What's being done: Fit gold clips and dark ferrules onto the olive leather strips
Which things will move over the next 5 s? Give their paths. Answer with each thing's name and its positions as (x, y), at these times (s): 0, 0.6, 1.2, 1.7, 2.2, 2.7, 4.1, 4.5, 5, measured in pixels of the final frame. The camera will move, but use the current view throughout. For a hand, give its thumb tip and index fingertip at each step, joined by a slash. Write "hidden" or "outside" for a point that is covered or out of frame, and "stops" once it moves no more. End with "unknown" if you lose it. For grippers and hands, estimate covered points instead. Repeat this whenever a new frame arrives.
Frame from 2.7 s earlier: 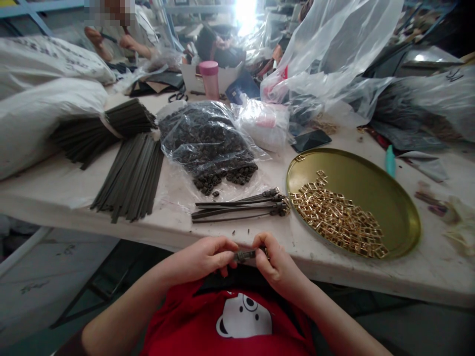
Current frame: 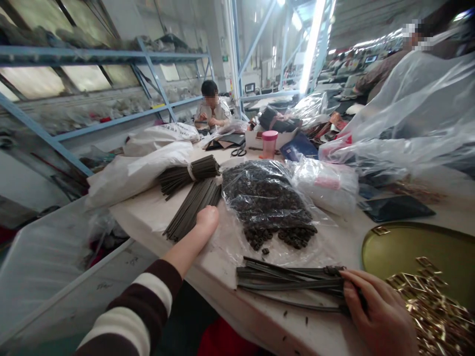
olive leather strip: hidden (283, 324) (236, 310) (244, 328) (269, 347) (262, 342) (302, 322) (311, 328) (307, 329)
left hand: (220, 215)/(216, 210) (268, 349)/(283, 342) (253, 287)/(259, 276) (274, 296)/(282, 297) (308, 329)/(307, 315) (297, 320)/(295, 315) (305, 327)/(311, 320) (314, 333)/(313, 341) (306, 338)/(312, 343)
right hand: (345, 286)/(341, 274) (322, 285)/(313, 279) (267, 250)/(262, 249) (294, 265)/(292, 264) (310, 296)/(307, 295) (314, 295)/(302, 286) (323, 311)/(320, 326) (312, 318)/(315, 324) (319, 349)/(307, 329)

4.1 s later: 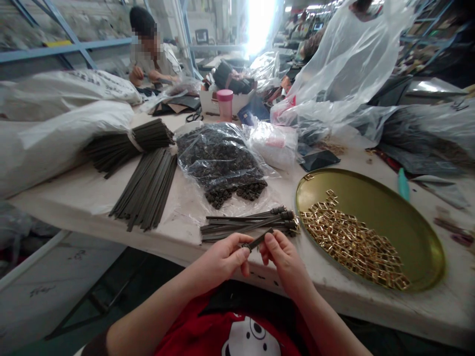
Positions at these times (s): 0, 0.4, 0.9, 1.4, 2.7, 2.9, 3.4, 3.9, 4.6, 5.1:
olive leather strip: (249, 248) (255, 250) (252, 251) (253, 264) (257, 256) (258, 253) (257, 242) (251, 231) (248, 249) (254, 237)
gold clip: hidden hidden hidden hidden hidden hidden hidden hidden (273, 233) (263, 244)
left hand: (251, 250)/(256, 246) (256, 251)/(255, 257) (251, 257)/(256, 259) (251, 268)/(258, 274) (249, 260)/(251, 268) (254, 256)/(256, 264) (257, 244)/(251, 259) (253, 234)/(247, 246) (271, 229)/(266, 237) (260, 237)/(257, 251)
right hand: (263, 235)/(261, 247) (256, 243)/(258, 247) (259, 260)/(252, 252) (261, 261)/(254, 270) (261, 249)/(268, 255) (264, 246)/(270, 254) (275, 228)/(273, 237) (311, 204)/(316, 205) (280, 235)/(279, 239) (261, 246)/(262, 242)

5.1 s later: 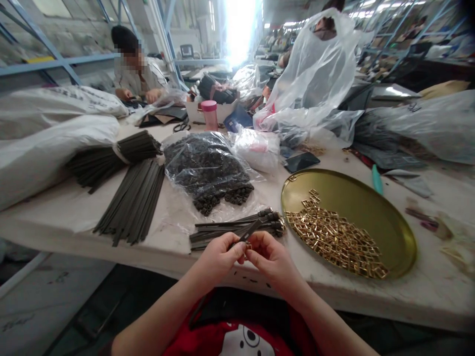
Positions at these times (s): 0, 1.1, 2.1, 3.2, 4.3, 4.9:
olive leather strip: (239, 241) (238, 253) (239, 272) (240, 272) hidden (232, 233)
gold clip: (248, 247) (244, 255) (244, 272) (249, 267) hidden (235, 233)
left hand: (245, 241)/(242, 255) (246, 256)/(246, 261) (243, 270)/(240, 283) (248, 275)/(247, 282) (247, 263)/(257, 264) (234, 233)/(238, 237)
right hand: (245, 249)/(248, 245) (246, 248)/(247, 254) (246, 278)/(246, 279) (251, 269)/(252, 262) (248, 249)/(246, 242) (249, 197)/(245, 198)

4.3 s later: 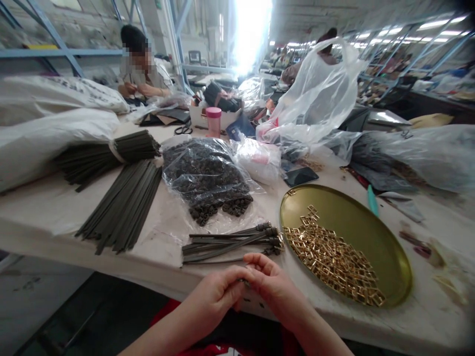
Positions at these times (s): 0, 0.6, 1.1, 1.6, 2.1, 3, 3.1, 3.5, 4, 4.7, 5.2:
olive leather strip: hidden (230, 250) (236, 256) (237, 263) (233, 263) (237, 288) (238, 289) (238, 284) (237, 278) (237, 286) (243, 306)
gold clip: hidden (234, 249) (240, 254) (241, 259) (235, 260) (241, 284) (242, 285) (247, 276) (243, 276) (246, 286) (256, 291)
dark ferrule: hidden hidden (245, 253) (245, 258) (240, 259) (240, 289) (241, 290) (240, 283) (239, 276) (239, 284) (245, 302)
left hand: (245, 286)/(256, 287) (232, 250)/(236, 254) (243, 257)/(245, 265) (242, 264)/(246, 271) (239, 266)/(244, 250) (236, 281)/(237, 250) (238, 279)/(237, 256) (246, 287)/(246, 279) (233, 282)/(233, 285) (233, 294)/(236, 296) (236, 318)/(242, 313)
right hand: (247, 270)/(244, 261) (248, 209)/(244, 210) (250, 259)/(246, 255) (249, 265)/(247, 258) (243, 266)/(240, 259) (243, 284)/(233, 269) (245, 288)/(236, 269) (249, 274)/(243, 259) (242, 276)/(239, 259) (237, 295)/(238, 278) (249, 294)/(246, 298)

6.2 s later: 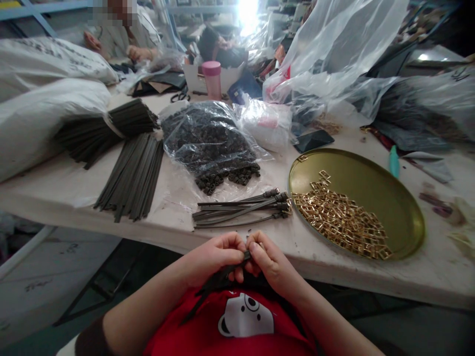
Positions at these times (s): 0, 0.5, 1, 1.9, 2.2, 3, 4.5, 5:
olive leather strip: (244, 259) (248, 261) (250, 273) (250, 264) (242, 206) (237, 206) hidden hidden
olive leather strip: hidden hidden hidden hidden hidden hidden (217, 265) (233, 232)
dark ferrule: (248, 255) (252, 259) (256, 271) hidden hidden hidden hidden hidden
left hand: (247, 261)/(243, 255) (252, 260)/(249, 260) (256, 273)/(249, 268) (259, 274)/(258, 289) (239, 216)/(244, 212) (150, 172)/(144, 167) (244, 245)/(244, 240) (198, 249)/(196, 252)
right hand: (250, 241)/(251, 252) (257, 250)/(253, 255) (262, 265)/(257, 269) (254, 269)/(245, 269) (279, 207)/(272, 205) (267, 201)/(269, 188) (254, 213)/(254, 213) (294, 205)/(294, 203)

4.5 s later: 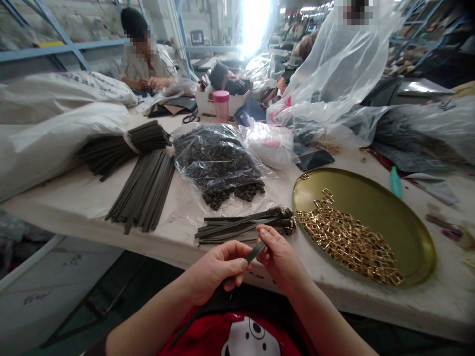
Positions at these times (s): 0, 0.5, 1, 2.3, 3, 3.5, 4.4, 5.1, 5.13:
olive leather strip: (226, 282) (241, 248) (211, 221) (248, 261) (216, 250) (212, 241) (243, 244) (245, 249) (245, 249)
left hand: (253, 262)/(252, 257) (208, 264)/(205, 267) (218, 227)/(213, 228) (251, 264)/(255, 265) (227, 236)/(226, 236) (227, 222)/(225, 225) (242, 249)/(237, 255) (247, 254)/(252, 249) (247, 254)/(252, 246)
right hand: (261, 229)/(261, 229) (300, 223)/(301, 221) (250, 268)/(246, 267) (255, 256)/(248, 264) (257, 220)/(252, 221) (252, 195)/(249, 196) (260, 235)/(257, 233) stops

